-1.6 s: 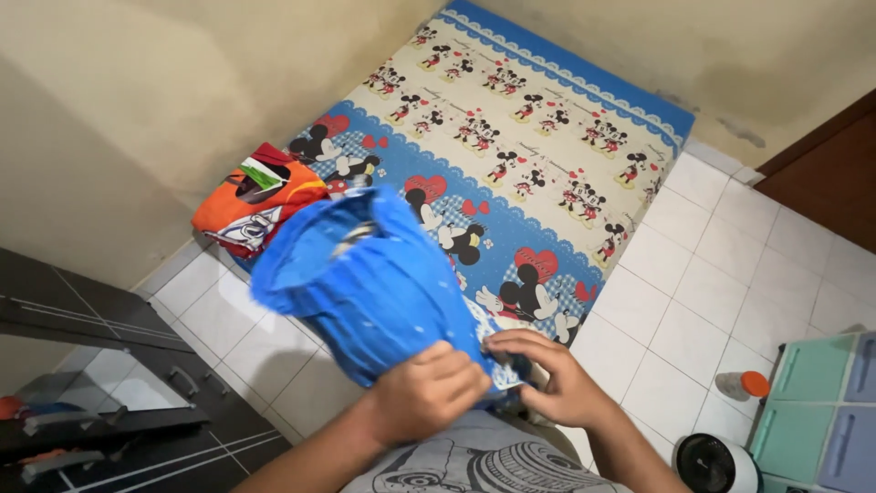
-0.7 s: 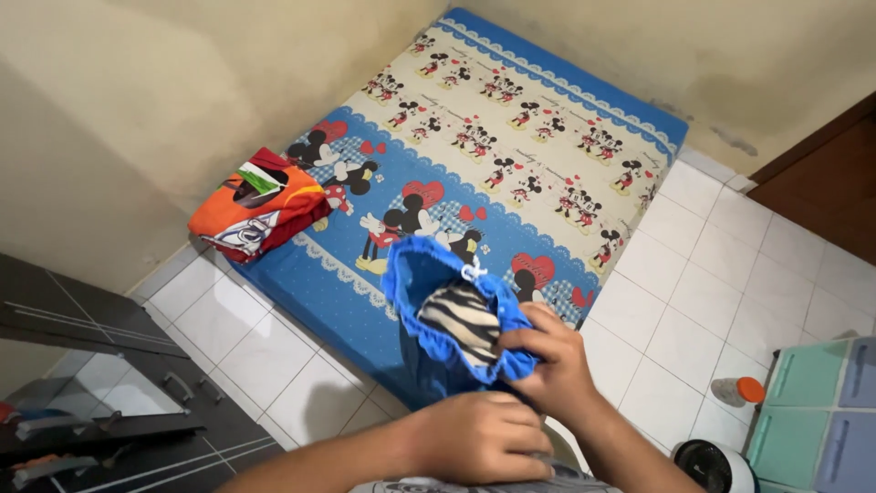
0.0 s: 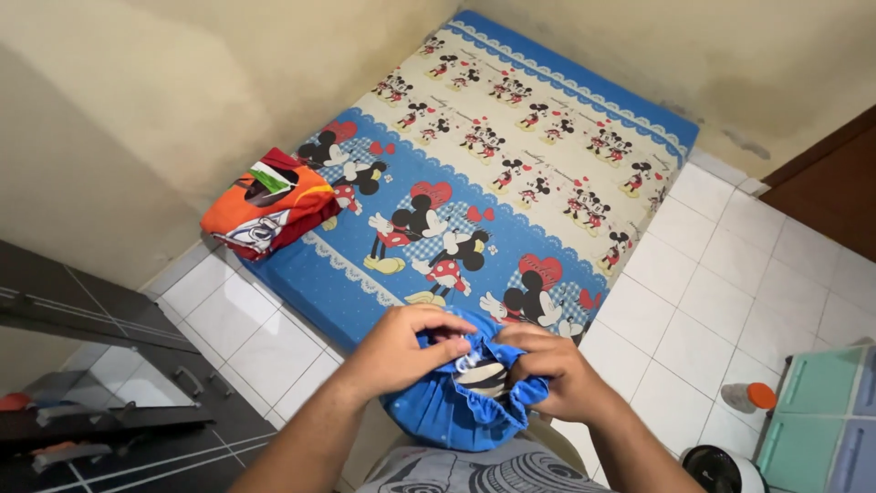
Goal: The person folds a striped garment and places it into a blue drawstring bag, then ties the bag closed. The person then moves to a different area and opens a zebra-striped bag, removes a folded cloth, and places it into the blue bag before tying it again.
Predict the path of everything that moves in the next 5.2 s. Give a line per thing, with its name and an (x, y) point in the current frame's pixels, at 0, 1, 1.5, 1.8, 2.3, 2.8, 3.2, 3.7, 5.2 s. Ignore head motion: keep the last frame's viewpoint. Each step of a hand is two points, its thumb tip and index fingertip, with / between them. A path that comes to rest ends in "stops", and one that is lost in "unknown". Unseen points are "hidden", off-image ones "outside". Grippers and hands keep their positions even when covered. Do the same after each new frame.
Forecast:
bolster pillow in blue Mickey Mouse drawstring cover: (454, 390) (485, 408) (485, 392) (489, 385) (481, 383) (483, 402) (488, 414) (502, 408) (506, 412)
left hand: (468, 347)/(478, 331) (515, 363)/(514, 355) (496, 370)/(511, 348) (498, 379)/(512, 378) (482, 356)/(490, 347) (487, 375)/(494, 362) (459, 377)/(476, 389) (423, 375)/(431, 394) (532, 411)/(538, 391)
right hand: (510, 396)/(515, 391) (493, 372)/(482, 367) (529, 374)/(514, 374) (600, 394)/(580, 392) (538, 338)/(553, 297) (493, 381)/(489, 377) (529, 390)/(526, 391) (575, 393)/(578, 415) (539, 403)/(555, 405)

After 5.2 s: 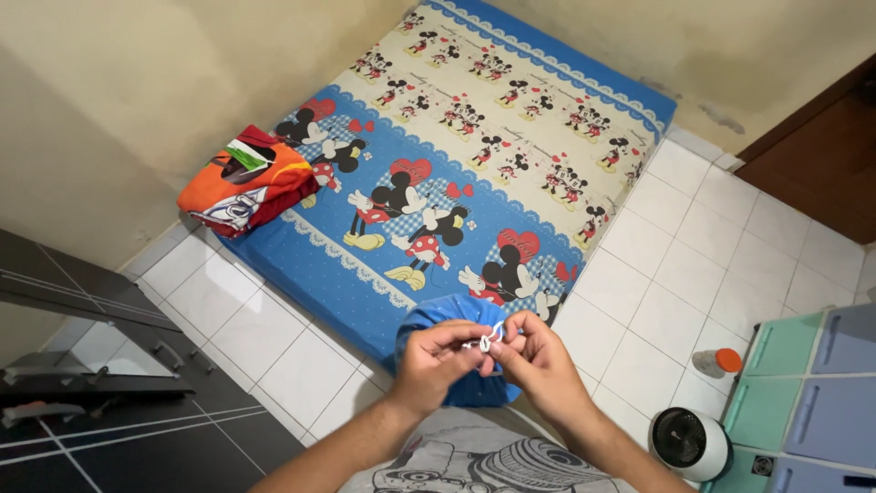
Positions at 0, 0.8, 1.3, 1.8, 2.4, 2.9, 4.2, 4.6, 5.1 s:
left hand: (483, 350)/(491, 334) (481, 340)/(489, 333) (468, 351)/(473, 346) (401, 327)/(412, 327) (360, 312)/(366, 315) (392, 334)/(391, 334) (473, 330)/(442, 336) (461, 300)/(470, 309) (471, 326)/(477, 333)
right hand: (491, 344)/(507, 346) (491, 360)/(494, 351) (496, 368)/(501, 357) (530, 344)/(535, 343) (517, 345)/(515, 333) (514, 340)/(518, 340) (497, 358)/(496, 355) (487, 360)/(488, 362) (500, 330)/(498, 326)

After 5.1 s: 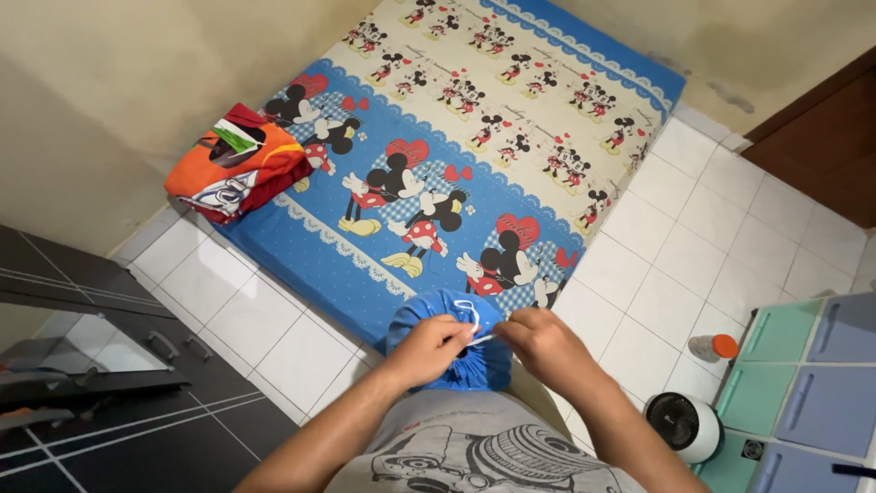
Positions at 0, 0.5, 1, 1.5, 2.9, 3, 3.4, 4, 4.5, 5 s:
left hand: (471, 333)/(477, 338) (470, 333)/(478, 343) (469, 333)/(470, 330) (460, 335)/(445, 332) (455, 338)/(453, 339) (449, 342)/(446, 343) (433, 345)/(428, 347) (452, 335)/(450, 333) (447, 325)/(452, 331) (453, 332)/(455, 339)
right hand: (501, 335)/(499, 332) (509, 286)/(518, 286) (477, 328)/(472, 327) (461, 326)/(463, 315) (467, 342)/(471, 315) (472, 341)/(472, 320) (500, 328)/(495, 323) (462, 334)/(462, 320) (463, 346)/(459, 336) (467, 328)/(472, 333)

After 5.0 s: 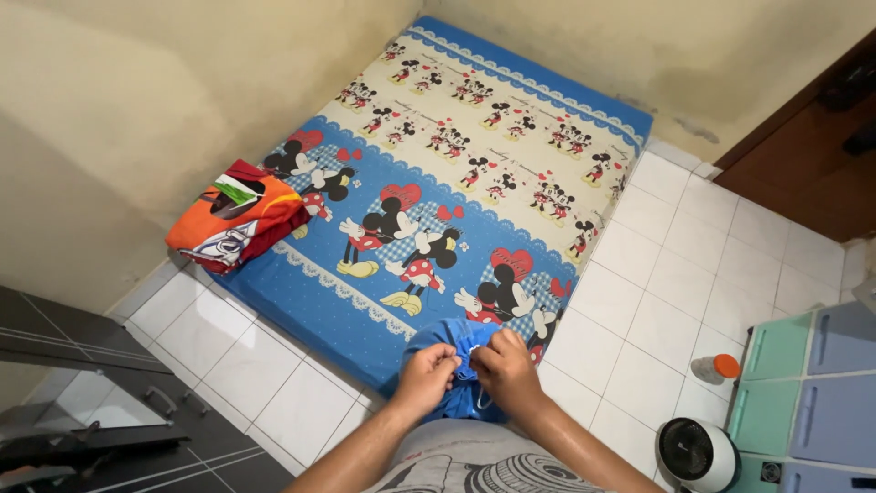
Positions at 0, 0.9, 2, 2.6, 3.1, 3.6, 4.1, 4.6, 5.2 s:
bolster pillow in blue Mickey Mouse drawstring cover: (460, 371) (459, 370) (452, 368) (451, 365) (452, 365) (477, 352) (541, 364) (726, 403) (845, 378)
left hand: (458, 359)/(461, 366) (453, 353)/(457, 354) (444, 352)/(449, 355) (447, 351)/(450, 353) (444, 354)/(446, 356) (470, 412)/(449, 315) (532, 385)/(529, 349) (718, 426)/(704, 398) (831, 413)/(797, 378)
right hand: (472, 353)/(477, 357) (474, 366)/(470, 362) (470, 368)/(462, 363) (459, 360)/(463, 361) (453, 413)/(466, 331) (500, 344)/(497, 324) (569, 363)/(570, 331) (754, 418)/(761, 377) outside

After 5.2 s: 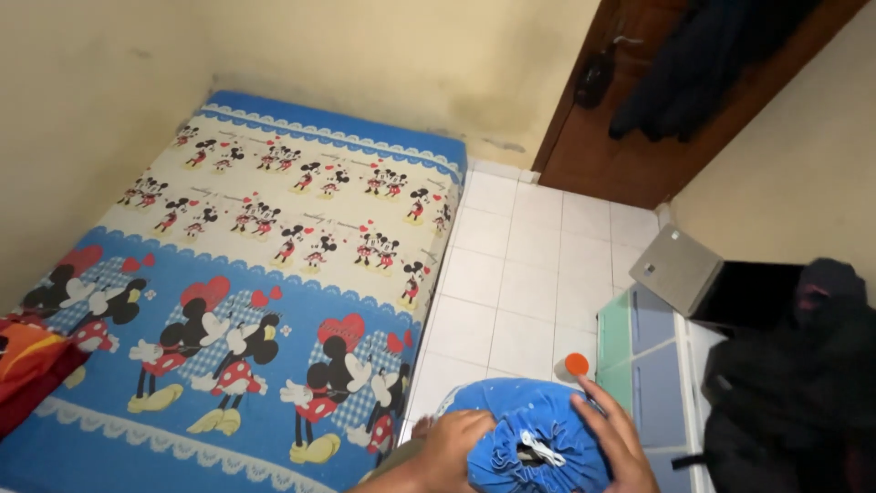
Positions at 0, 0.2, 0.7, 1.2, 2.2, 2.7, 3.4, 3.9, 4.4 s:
bolster pillow in blue Mickey Mouse drawstring cover: (523, 438) (525, 375) (504, 207) (511, 130) (394, 59) (362, 86) (348, 149) (332, 187) (345, 188)
left hand: (511, 489)/(501, 441) (514, 399)/(506, 372) (500, 200)/(493, 194) (510, 97)/(490, 86) (420, 86)/(408, 88) (391, 51)/(358, 68) (374, 139)/(352, 153) (392, 187)/(375, 216) (410, 196)/(413, 198)
right hand: outside/(571, 395) (559, 413)/(583, 346) (517, 245)/(570, 198) (523, 172)/(538, 138) (450, 68)/(435, 25) (417, 112)/(409, 110) (369, 145)/(365, 146) (381, 180)/(364, 165) (403, 184)/(412, 194)

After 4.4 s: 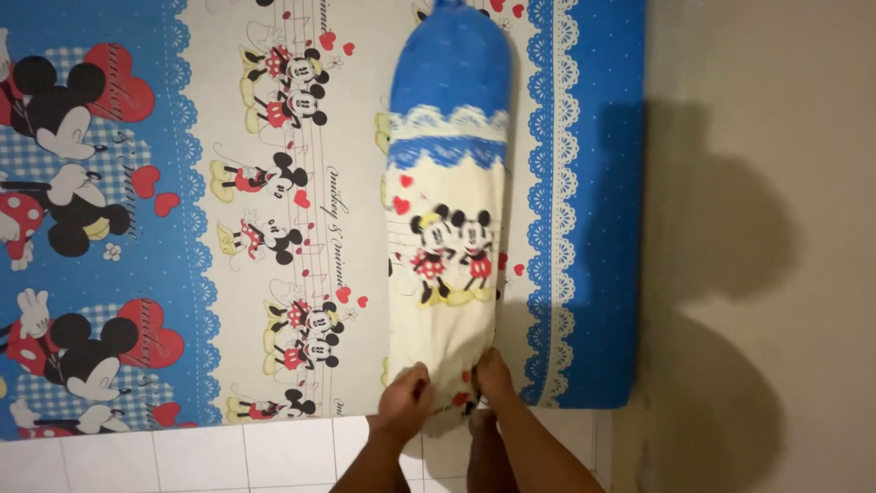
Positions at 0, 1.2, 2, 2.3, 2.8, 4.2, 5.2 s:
bolster pillow in blue Mickey Mouse drawstring cover: (446, 219) (441, 222) outside outside outside hidden hidden
left hand: (428, 384)/(424, 392) (424, 423)/(411, 395) outside outside outside outside outside
right hand: (472, 344)/(467, 355) (447, 373)/(475, 333) outside/(694, 443) outside outside outside outside

